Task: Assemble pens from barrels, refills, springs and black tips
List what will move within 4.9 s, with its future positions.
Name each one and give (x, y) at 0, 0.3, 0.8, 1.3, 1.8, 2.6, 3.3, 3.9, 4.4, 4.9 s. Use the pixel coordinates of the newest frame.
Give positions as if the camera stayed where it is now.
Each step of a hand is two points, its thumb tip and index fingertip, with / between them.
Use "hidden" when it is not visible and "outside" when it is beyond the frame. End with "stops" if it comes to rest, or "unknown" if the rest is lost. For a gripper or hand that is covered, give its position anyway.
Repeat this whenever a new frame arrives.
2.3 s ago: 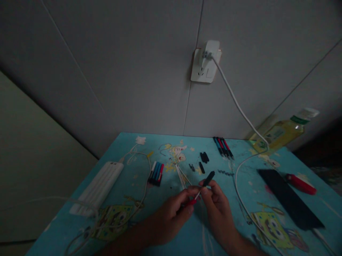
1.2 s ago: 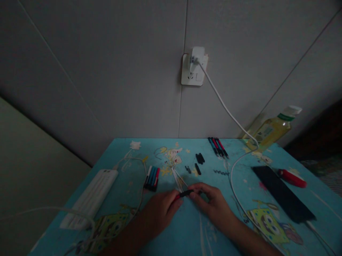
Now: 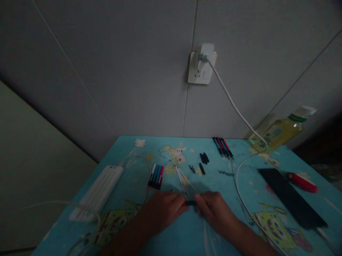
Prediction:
red pen barrel: (184, 203) (183, 201) (184, 202) (185, 201) (185, 202) (186, 202) (186, 201) (186, 202) (186, 196) (186, 194)
black pen grip tip: (191, 203) (191, 200) (189, 201) (189, 200) (191, 201) (194, 200) (196, 200) (195, 201) (196, 197) (197, 197)
left hand: (185, 208)/(183, 204) (185, 205)/(181, 204) (187, 205)/(182, 203) (185, 204)/(182, 204) (186, 207)/(184, 203) (185, 207)/(183, 205) (187, 206)/(185, 202) (188, 206)/(182, 203) (184, 199)/(182, 200) (183, 197)/(180, 197)
right hand: (195, 197)/(197, 213) (193, 205)/(191, 202) (194, 201)/(194, 207) (194, 200)/(191, 206) (192, 206)/(186, 201) (191, 204)/(189, 202) (192, 204)/(190, 201) (192, 205)/(187, 204) (195, 198)/(187, 194) (194, 201)/(187, 196)

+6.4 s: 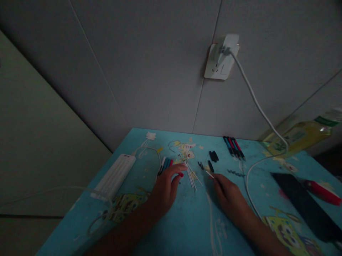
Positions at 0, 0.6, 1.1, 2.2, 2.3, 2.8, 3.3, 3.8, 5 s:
red pen barrel: (181, 175) (180, 176) (177, 170) (199, 186) (194, 184) (176, 172) (187, 186) (190, 178) (196, 184)
black pen grip tip: (218, 181) (212, 182) (213, 184) (218, 187) (217, 187) (212, 182) (213, 188) (215, 193) hidden
white pen refill: (209, 174) (203, 177) (203, 177) (211, 180) (210, 180) (205, 177) (201, 178) (203, 184) hidden
left hand: (178, 177)/(183, 169) (179, 179)/(183, 171) (174, 167)/(172, 160) (201, 197)/(202, 197) (199, 193)/(201, 190) (186, 174)/(183, 174) (195, 190)/(197, 184) (186, 173)/(191, 170) (193, 186)/(200, 183)
right hand: (215, 181)/(209, 177) (211, 183)/(207, 184) (210, 184)/(204, 181) (213, 191)/(203, 179) (213, 189)/(203, 179) (210, 186)/(201, 182) (213, 186)/(205, 176) (193, 149)/(191, 144) (207, 189)/(198, 182)

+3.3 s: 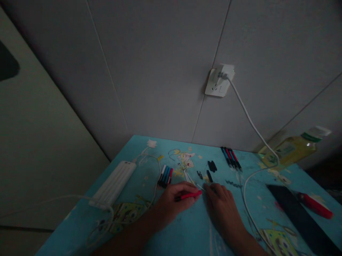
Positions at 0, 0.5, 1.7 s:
red pen barrel: (189, 196) (191, 188) (196, 194)
left hand: (196, 200)/(198, 194) (187, 182)/(192, 180) (193, 196)/(200, 194)
right hand: (212, 197)/(204, 187) (193, 159)/(191, 154) (207, 200)/(199, 192)

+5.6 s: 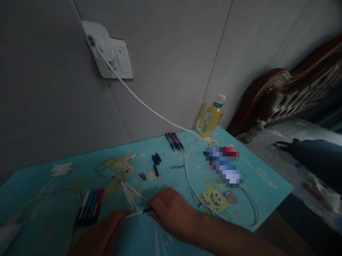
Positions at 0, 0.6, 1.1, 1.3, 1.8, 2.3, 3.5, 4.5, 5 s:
black pen grip tip: (148, 210) (134, 215) (128, 215) (132, 220) (130, 210) (133, 217) (131, 211) (132, 212) (132, 214)
left hand: (120, 223)/(127, 215) (125, 219)/(129, 221) (129, 222)/(129, 219) (131, 226)/(134, 218) (125, 219)/(124, 221) (130, 226)/(127, 226) (124, 219)/(128, 213) (126, 221)/(127, 219) (125, 224)/(130, 214)
right hand: (148, 218)/(151, 210) (135, 217)/(136, 215) (135, 217)/(130, 214) (136, 220)/(134, 218) (136, 216)/(133, 209) (137, 219)/(138, 219) (172, 168)/(171, 167) (140, 210)/(138, 209) (137, 214)/(136, 215)

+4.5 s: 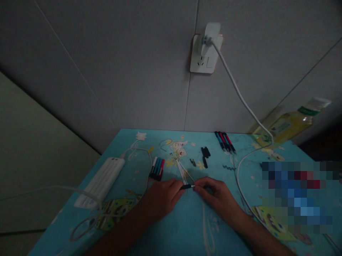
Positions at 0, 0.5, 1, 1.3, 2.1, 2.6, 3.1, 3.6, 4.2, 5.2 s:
red pen barrel: hidden hidden hidden hidden hidden hidden (184, 185) (176, 172) (176, 178) (179, 186)
black pen grip tip: (186, 187) (188, 188) (189, 190) (190, 190) (189, 188) (192, 194) (192, 186) (192, 184) (182, 198) (175, 217)
left hand: (183, 192)/(181, 190) (182, 193)/(185, 188) (184, 192)/(186, 188) (183, 192)/(187, 187) (184, 190)/(185, 187) (182, 193)/(189, 187) (180, 187)/(186, 182) (175, 176)/(175, 162) (177, 172)/(171, 158) (186, 186)/(183, 169)
right hand: (197, 188)/(193, 187) (195, 190)/(192, 191) (195, 193)/(196, 201) (196, 194)/(194, 196) (196, 194)/(193, 190) (198, 191)/(198, 210) (199, 190)/(200, 199) (199, 187)/(192, 199) (184, 211)/(189, 225) (189, 205)/(193, 218)

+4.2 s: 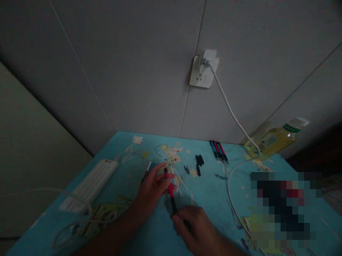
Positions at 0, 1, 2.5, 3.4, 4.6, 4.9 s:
red pen barrel: (169, 183) (171, 192) (171, 191) (171, 190) (213, 146) (212, 147)
black pen grip tip: (174, 205) (165, 223) (167, 219) (167, 218) hidden hidden
left hand: (170, 177)/(166, 164) (178, 192)/(177, 175) (176, 189)/(174, 172) (175, 188)/(173, 173) (172, 194)/(180, 185) (173, 195)/(179, 191)
right hand: (175, 218)/(179, 233) (180, 212)/(182, 226) (178, 216)/(183, 229) (178, 217)/(182, 230) (218, 156)/(220, 160) (216, 155)/(216, 158)

